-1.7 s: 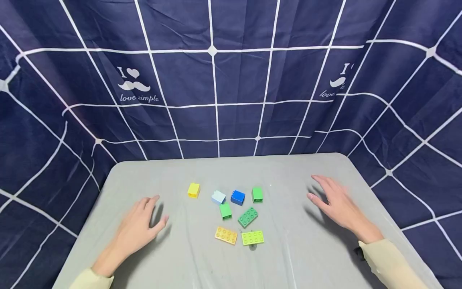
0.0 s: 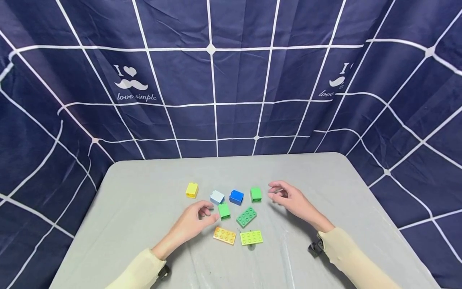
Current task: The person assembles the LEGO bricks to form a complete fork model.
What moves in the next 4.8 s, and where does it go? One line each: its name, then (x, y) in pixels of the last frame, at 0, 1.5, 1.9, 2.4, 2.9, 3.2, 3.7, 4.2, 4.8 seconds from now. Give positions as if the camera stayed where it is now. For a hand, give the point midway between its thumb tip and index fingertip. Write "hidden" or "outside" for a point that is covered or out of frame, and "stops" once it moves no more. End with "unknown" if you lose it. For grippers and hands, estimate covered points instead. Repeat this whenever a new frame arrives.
green square brick: (224, 211) (226, 212) (226, 214) (227, 216) (226, 217) (226, 217) (216, 215) (210, 216) (207, 217)
left hand: (222, 214) (230, 214) (231, 215) (231, 216) (231, 219) (230, 220) (220, 218) (214, 220) (211, 220)
right hand: (277, 192) (264, 194) (264, 196) (264, 197) (265, 198) (266, 200) (267, 202) (267, 202) (262, 203)

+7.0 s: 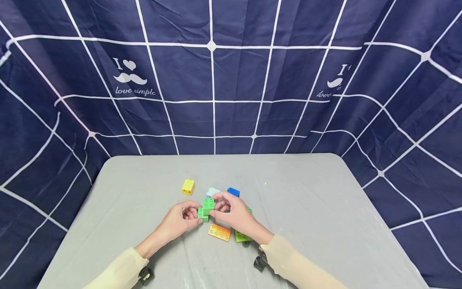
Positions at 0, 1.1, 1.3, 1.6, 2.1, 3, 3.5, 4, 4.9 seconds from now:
green square brick: (202, 214) (202, 216) (202, 217) (202, 217) (202, 217) (200, 214) (190, 211) (179, 212) (163, 214)
green square brick: (209, 206) (202, 209) (202, 209) (202, 208) (202, 210) (199, 206) (188, 201) (176, 202) (160, 205)
left hand: (208, 217) (208, 217) (207, 217) (206, 217) (206, 216) (202, 211) (192, 208) (180, 210) (165, 212)
right hand: (216, 208) (210, 211) (210, 211) (211, 212) (211, 212) (215, 215) (223, 218) (232, 220) (256, 226)

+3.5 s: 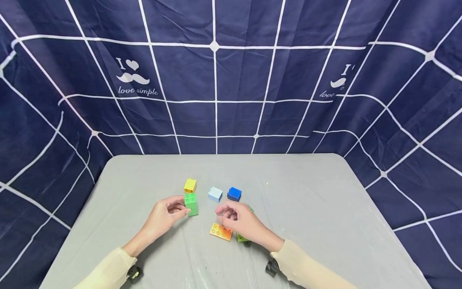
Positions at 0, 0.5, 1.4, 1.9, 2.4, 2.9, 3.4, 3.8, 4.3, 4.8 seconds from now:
green square brick: (192, 210) (181, 211) (165, 213) stops
green square brick: (191, 201) (179, 201) (163, 204) stops
left hand: (194, 207) (182, 209) (167, 211) (163, 213) (164, 230) (195, 238) (218, 231) (224, 233) (223, 235) (217, 242)
right hand: (224, 218) (234, 219) (257, 226) (258, 230) (258, 232) (258, 236) (258, 237) (259, 238) (259, 239) (256, 242)

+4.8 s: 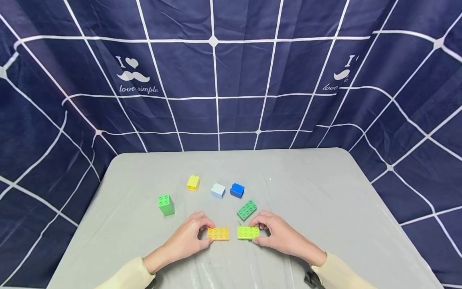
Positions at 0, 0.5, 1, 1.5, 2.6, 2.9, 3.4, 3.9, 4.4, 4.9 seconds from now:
lime green flat plate: (248, 233) (239, 234) stops
dark blue square brick: (237, 190) (237, 190) (237, 190) (237, 190) (237, 190) (237, 190) (237, 190) (238, 190) (239, 189) (247, 187)
left hand: (220, 238) (218, 240) (218, 241) (223, 243) (236, 241) stops
right hand: (258, 237) (249, 238) (248, 238) (249, 238) (256, 197) (251, 192) (245, 190) (244, 193) (246, 190) (256, 188)

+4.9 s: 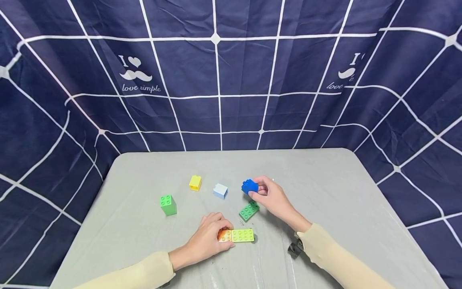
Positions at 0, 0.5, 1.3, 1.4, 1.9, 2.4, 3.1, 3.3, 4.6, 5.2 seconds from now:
dark blue square brick: (250, 187) (254, 193) (261, 201) (260, 203) (260, 211) (257, 223) (251, 231) (250, 233) stops
right hand: (258, 189) (263, 194) (270, 202) (270, 204) (269, 213) (264, 225) (259, 234) (258, 236) (252, 238) (253, 239)

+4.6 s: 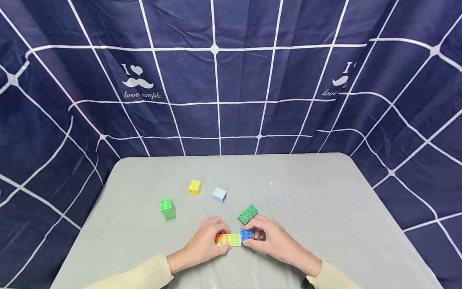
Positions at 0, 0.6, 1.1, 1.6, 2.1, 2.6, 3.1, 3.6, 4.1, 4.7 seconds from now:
left hand: (238, 245) (238, 246) (238, 246) (237, 245) (229, 241) (220, 245) (217, 245) stops
right hand: (250, 240) (251, 241) (251, 240) (250, 240) (251, 225) (252, 213) (243, 204) (234, 201) (227, 195) (226, 199)

